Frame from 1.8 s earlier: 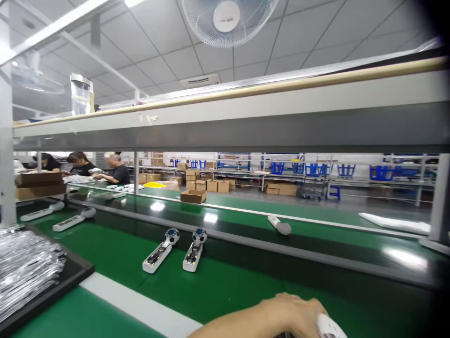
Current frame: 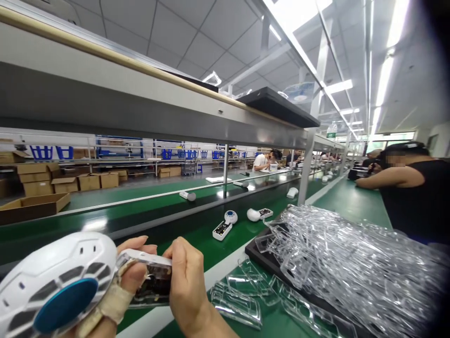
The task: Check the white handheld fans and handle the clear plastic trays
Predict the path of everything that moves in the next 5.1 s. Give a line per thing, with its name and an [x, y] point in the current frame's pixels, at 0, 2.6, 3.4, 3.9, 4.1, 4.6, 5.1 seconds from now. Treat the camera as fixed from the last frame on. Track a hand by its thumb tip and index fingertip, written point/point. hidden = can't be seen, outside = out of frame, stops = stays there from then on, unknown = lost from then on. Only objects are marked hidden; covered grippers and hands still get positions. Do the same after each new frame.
white handheld fan: [88, 282] outside hidden hidden hidden hidden hidden
white handheld fan: [225, 225] [78, 265] [63, 305] [126, 262] [107, 268] [55, 284] [55, 284]
white handheld fan: [259, 215] [259, 215] [259, 215] [259, 215] [259, 215] [202, 243] [186, 236]
clear plastic tray: hidden hidden hidden outside [237, 329] [223, 306] [220, 291]
right hand: [177, 238]/[168, 267] [121, 282]/[133, 239] [184, 230]/[171, 255] [202, 261]/[201, 279] [248, 301]/[238, 301] [216, 320]/[221, 292] [232, 297]/[223, 300]

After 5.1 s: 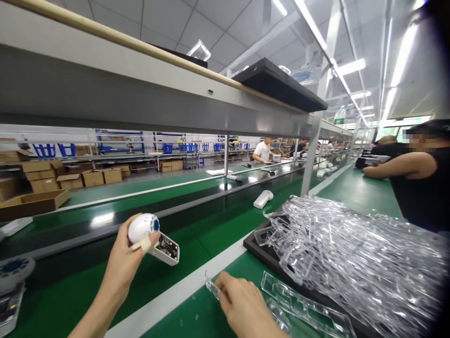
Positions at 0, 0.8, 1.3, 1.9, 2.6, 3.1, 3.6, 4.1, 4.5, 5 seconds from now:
white handheld fan: [153, 238] hidden hidden hidden [93, 259] [118, 252] [129, 251] [131, 253] [131, 254] [123, 268]
clear plastic tray: [214, 286] [126, 294] [99, 268] [135, 271] [121, 263] [117, 261] hidden hidden hidden [115, 279]
clear plastic tray: hidden hidden hidden hidden outside outside outside outside [281, 329] [246, 312]
left hand: [159, 230]/[143, 217] [112, 225]/[127, 218] [82, 220]/[113, 210] [145, 251]/[147, 232] unknown
right hand: [227, 292]/[218, 295] [136, 270]/[143, 236] [121, 272]/[133, 224] [185, 217]/[176, 247] outside/[253, 306] outside/[222, 328] outside outside outside/[284, 318] [247, 310]/[238, 304]

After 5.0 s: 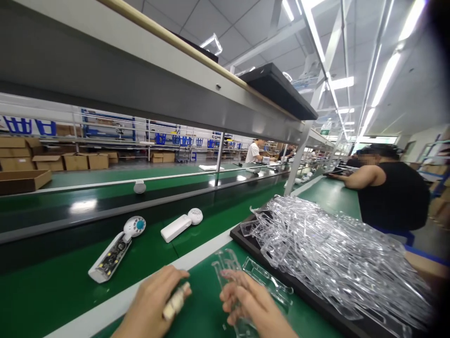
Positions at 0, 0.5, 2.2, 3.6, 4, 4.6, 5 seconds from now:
white handheld fan: [181, 225] [181, 225] [106, 228] hidden [79, 237] [72, 256] [72, 256]
clear plastic tray: [231, 286] [297, 305] hidden hidden [91, 245] [72, 266] [72, 266]
left hand: [184, 288]/[187, 279] [238, 325]/[244, 295] [102, 194]/[115, 190] unknown
right hand: [231, 284]/[223, 281] [288, 297]/[274, 283] unknown

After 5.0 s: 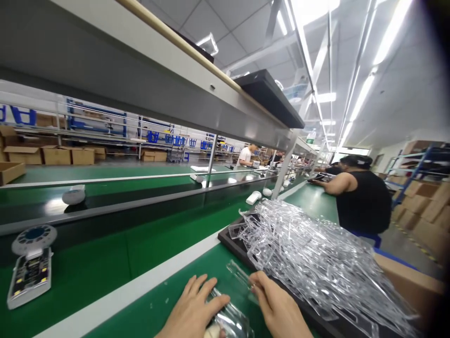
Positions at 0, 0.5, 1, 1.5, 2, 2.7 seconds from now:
clear plastic tray: [243, 279] [214, 308] [228, 266] [207, 289] [212, 294] [204, 274]
left hand: [222, 332]/[229, 298] [186, 311]/[205, 288] [196, 299]/[197, 299] [172, 279]/[170, 297] [172, 282]/[171, 300] [172, 286]/[172, 298]
right hand: [256, 282]/[250, 287] [216, 288]/[203, 286] [206, 262]/[201, 255] [208, 300]/[209, 282] [210, 305]/[217, 274] [207, 281]/[210, 259]

